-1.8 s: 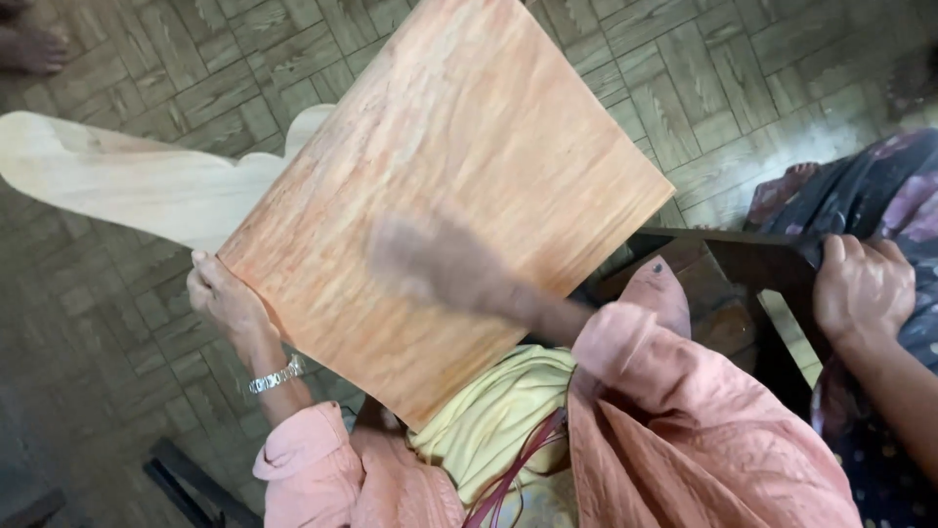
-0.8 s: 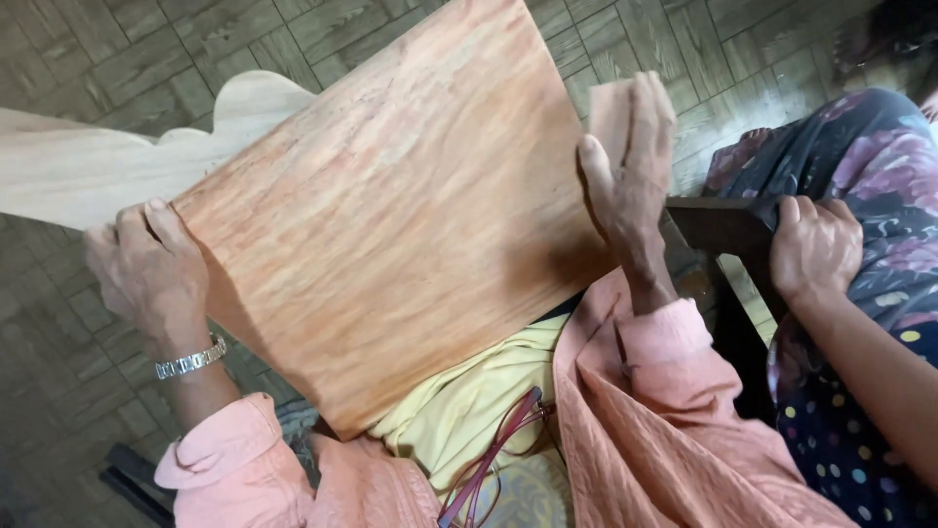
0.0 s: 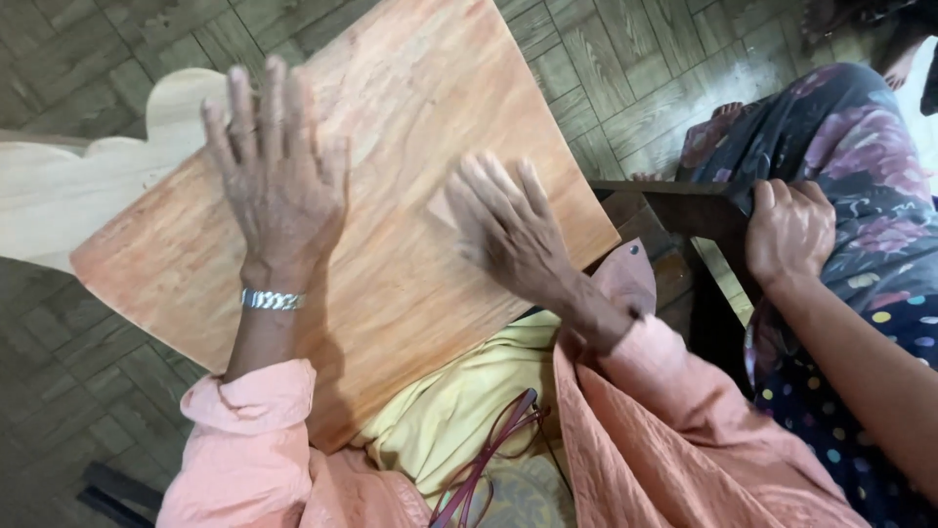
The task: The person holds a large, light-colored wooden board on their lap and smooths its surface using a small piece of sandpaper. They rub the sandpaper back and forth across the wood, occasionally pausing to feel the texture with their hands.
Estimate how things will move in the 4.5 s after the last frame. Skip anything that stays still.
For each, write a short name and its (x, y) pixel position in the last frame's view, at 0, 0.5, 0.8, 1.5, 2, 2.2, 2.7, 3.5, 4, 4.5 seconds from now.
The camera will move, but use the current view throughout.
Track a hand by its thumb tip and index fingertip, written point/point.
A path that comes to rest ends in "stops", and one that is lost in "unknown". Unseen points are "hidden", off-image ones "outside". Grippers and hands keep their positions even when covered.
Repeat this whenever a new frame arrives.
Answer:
large wooden board: (359, 220) (362, 205) (352, 190) (364, 244) (370, 248) (346, 271) (334, 290) (381, 241) (356, 229) (361, 219)
small piece of brown sandpaper: (460, 202) (680, 166) (705, 159) (566, 171) (603, 184) (582, 192) (585, 104) (554, 191) (308, 291) (445, 203)
left hand: (346, 133)/(308, 72) (513, 192)/(541, 179) (557, 203)/(540, 170) (175, 375)/(79, 376) (337, 423)/(280, 404) (305, 461)/(221, 425) outside/(204, 489) (341, 422)/(270, 409) (221, 310)/(157, 287) (287, 62)/(277, 90)
right hand: (459, 234)/(455, 178) (750, 198)/(747, 206) (755, 199)/(763, 215) (609, 169)/(549, 145) (615, 188)/(582, 169) (581, 206)/(556, 169) (577, 130)/(553, 80) (557, 220)/(541, 177) (321, 318)/(277, 279) (436, 234)/(407, 202)

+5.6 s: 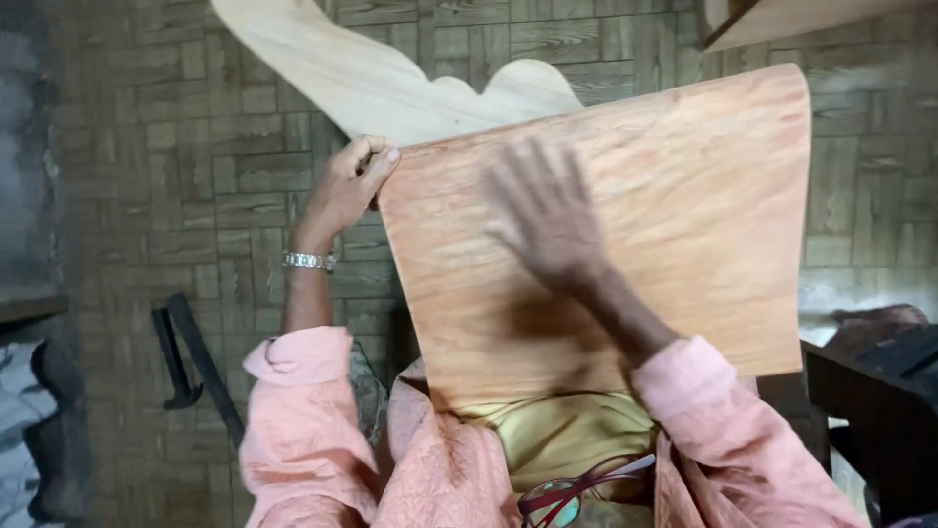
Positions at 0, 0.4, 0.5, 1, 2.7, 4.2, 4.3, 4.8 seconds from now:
large wooden board: (601, 249) (595, 247) (592, 255) (558, 260) (587, 249) (582, 250) (590, 247) (601, 245)
small piece of brown sandpaper: (528, 176) (492, 147) (634, 109) (433, 187) (407, 277) (709, 264) (705, 255) (665, 249)
left hand: (396, 149)/(396, 148) (359, 162)/(378, 177) (382, 172)/(389, 183) (394, 222)/(394, 187) (362, 343)/(388, 300) (543, 263)/(526, 206) (565, 284)/(554, 230) (586, 294)/(588, 243)
right hand: (483, 226)/(486, 166) (466, 186)/(465, 153) (595, 133)/(598, 99) (419, 224)/(403, 187) (401, 313)/(382, 270) (694, 315)/(701, 268) (666, 319)/(684, 272) (615, 328)/(640, 269)

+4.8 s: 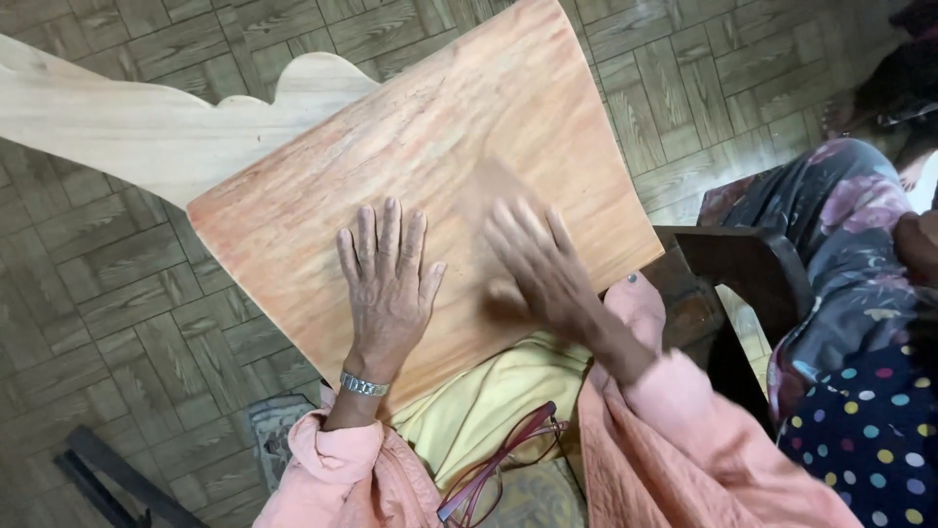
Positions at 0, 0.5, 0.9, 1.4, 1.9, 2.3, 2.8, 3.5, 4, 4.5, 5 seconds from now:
large wooden board: (437, 208) (446, 203) (440, 198) (444, 199) (441, 202) (437, 204) (441, 204) (436, 203) (423, 210) (422, 213) (414, 216)
small piece of brown sandpaper: (498, 191) (552, 42) (566, 172) (489, 67) (452, 79) (532, 30) (274, 198) (303, 206) (536, 34) (301, 201) (349, 153)
left hand: (444, 259)/(422, 211) (447, 257)/(426, 208) (447, 254)/(428, 208) (444, 254)/(421, 210) (439, 261)/(404, 215) (399, 308)/(375, 268) (407, 319)/(400, 296) (406, 319)/(402, 298) (403, 318)/(402, 293) (396, 320)/(395, 304) (397, 323)/(399, 303)
right hand: (485, 281)/(484, 218) (512, 140)/(529, 76) (518, 240)/(540, 181) (440, 138)/(480, 60) (411, 155)/(435, 82) (488, 96)/(512, 30) (266, 278)/(249, 191) (288, 280)/(284, 205) (494, 69)/(514, 27) (300, 259)/(283, 186) (334, 233)/(339, 173)

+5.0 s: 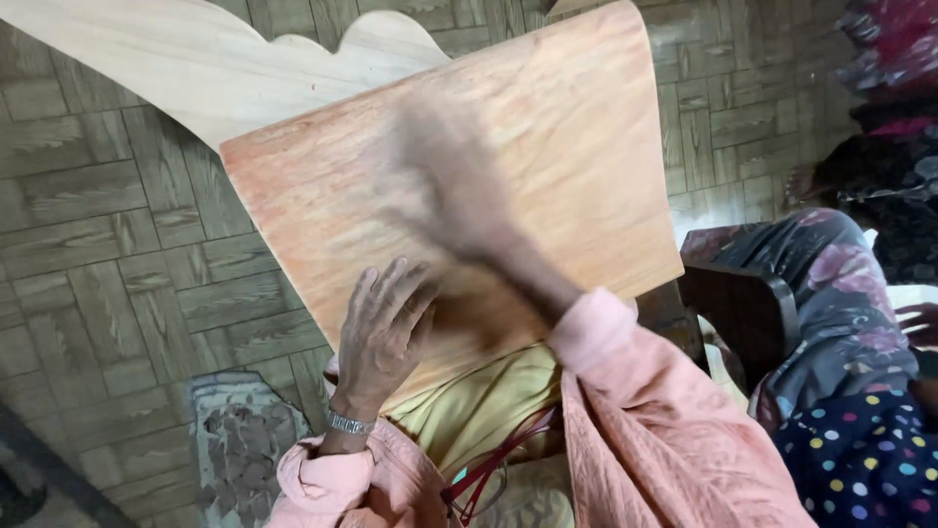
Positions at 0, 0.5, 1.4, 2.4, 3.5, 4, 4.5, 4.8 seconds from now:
small piece of brown sandpaper: (419, 125) (621, 42) (509, 125) (636, 56) (631, 55) (654, 47) (705, 41) (736, 37)
left hand: (431, 309)/(439, 289) (431, 305)/(441, 281) (428, 304)/(441, 280) (424, 303)/(442, 277) (428, 303)/(443, 280) (428, 301)/(443, 277) (423, 305)/(435, 282) (318, 295)/(259, 277)
right hand: (385, 205)/(403, 143) (586, 68)/(614, 23) (529, 138)/(498, 126) (669, 60)/(626, 64) (664, 65)/(640, 54) (654, 71)/(628, 47) (696, 59)/(715, 55) (726, 61)/(738, 58)

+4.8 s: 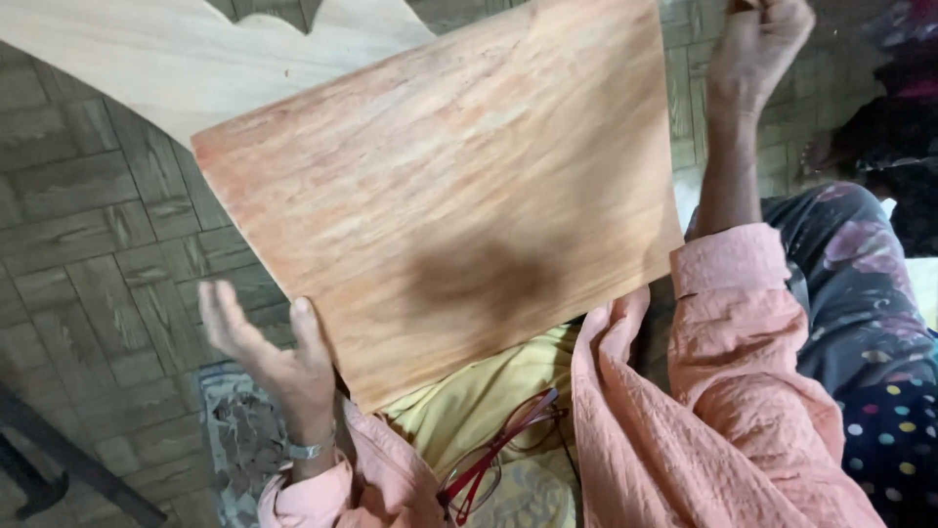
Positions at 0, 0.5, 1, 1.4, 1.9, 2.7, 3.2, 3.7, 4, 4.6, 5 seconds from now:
small piece of brown sandpaper: (750, 6) (591, 38) outside (648, 2) (651, 9) (626, 6) (650, 1) (599, 16) outside (607, 43) (613, 42)
left hand: (302, 299)/(238, 282) (321, 279)/(283, 256) (322, 284)/(292, 263) (325, 282)/(314, 267) (325, 283)/(317, 269) (322, 282)/(318, 271) (323, 282)/(313, 291) (321, 282)/(305, 271) (325, 285)/(281, 261) (318, 280)/(318, 276) (326, 291)/(316, 275)
right hand: (739, 33)/(752, 30) (608, 37)/(584, 47) (739, 10)/outside (652, 9)/(631, 18) (678, 12)/(674, 24) (655, 11)/(643, 27) (667, 21)/(626, 4) (619, 18)/(601, 28) (729, 13)/outside (641, 60)/(611, 38) (632, 48)/(615, 52)

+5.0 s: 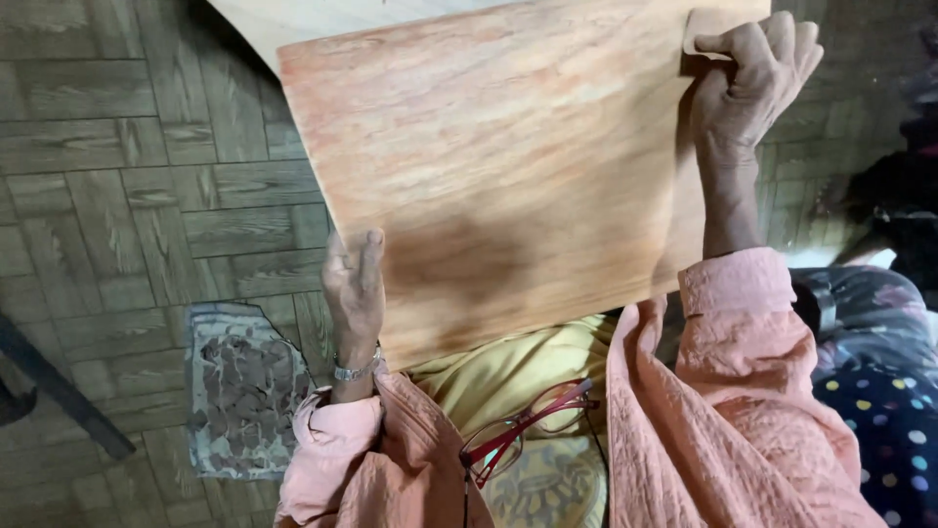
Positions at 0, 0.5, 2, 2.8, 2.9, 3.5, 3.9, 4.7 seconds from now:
large wooden board: (513, 169) (520, 165) (527, 162) (526, 156) (528, 160) (543, 164) stops
small piece of brown sandpaper: (715, 32) (758, 20) (711, 4) (706, 63) (752, 35) (667, 98) (653, 118) (659, 112)
left hand: (364, 245)/(351, 227) (374, 243)/(359, 235) (451, 63)/(440, 10) (455, 64)/(441, 9) (455, 65)/(442, 11) (461, 60)/(451, 12) stops
right hand: (733, 43)/(716, 44) (762, 47)/(745, 43) (707, 25)/(677, 33) (711, 38)/(694, 66) (751, 13)/(732, 46) (714, 90)/(672, 105) (679, 91)/(664, 124) (680, 96)/(666, 123)

